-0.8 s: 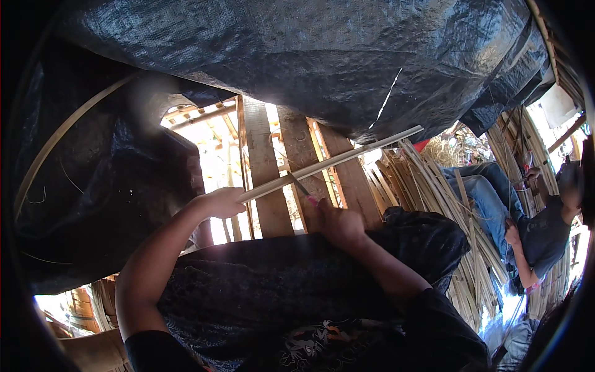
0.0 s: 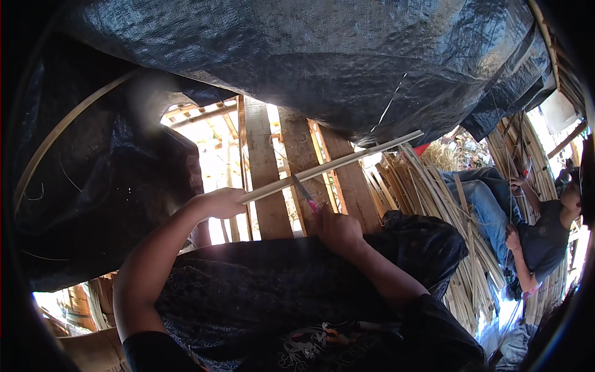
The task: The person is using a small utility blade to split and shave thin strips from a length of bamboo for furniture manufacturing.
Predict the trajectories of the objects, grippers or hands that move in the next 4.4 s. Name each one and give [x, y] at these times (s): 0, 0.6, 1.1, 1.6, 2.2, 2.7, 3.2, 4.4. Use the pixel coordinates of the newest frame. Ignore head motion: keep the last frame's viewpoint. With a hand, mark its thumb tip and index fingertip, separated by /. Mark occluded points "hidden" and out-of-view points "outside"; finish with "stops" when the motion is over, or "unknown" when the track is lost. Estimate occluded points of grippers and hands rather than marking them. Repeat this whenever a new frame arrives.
small knife with pink handle: [311, 203] [319, 196] [324, 191] [324, 193] [308, 207] [317, 198] [322, 195] [330, 189]
right hand: [320, 214]/[329, 216] [323, 209]/[331, 211] [327, 203]/[337, 209] [327, 203]/[337, 210] [314, 215]/[327, 220] [319, 209]/[331, 216] [321, 209]/[331, 211] [327, 202]/[338, 209]

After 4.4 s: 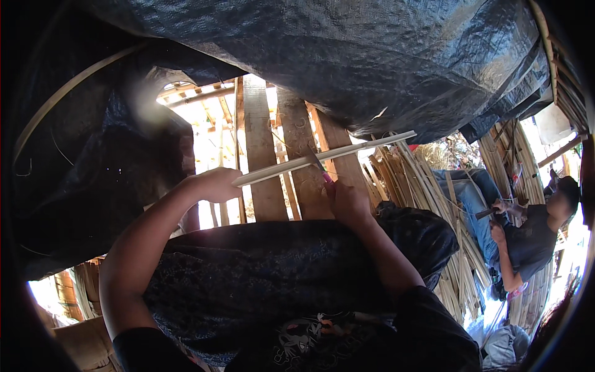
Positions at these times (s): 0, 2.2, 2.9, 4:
long pale bamboo strip: [305, 162] [285, 153] [286, 148] [280, 148]
small knife with pink handle: [326, 178] [290, 184] stops
smartphone: hidden [405, 337] [376, 348] [392, 337]
left hand: [238, 192]/[236, 187] [208, 185]/[204, 182] [206, 182]/[205, 180] [203, 182]/[203, 178]
right hand: [324, 190]/[334, 198] [450, 281]/[453, 279] [364, 358]/[385, 349] [376, 346]/[398, 341]

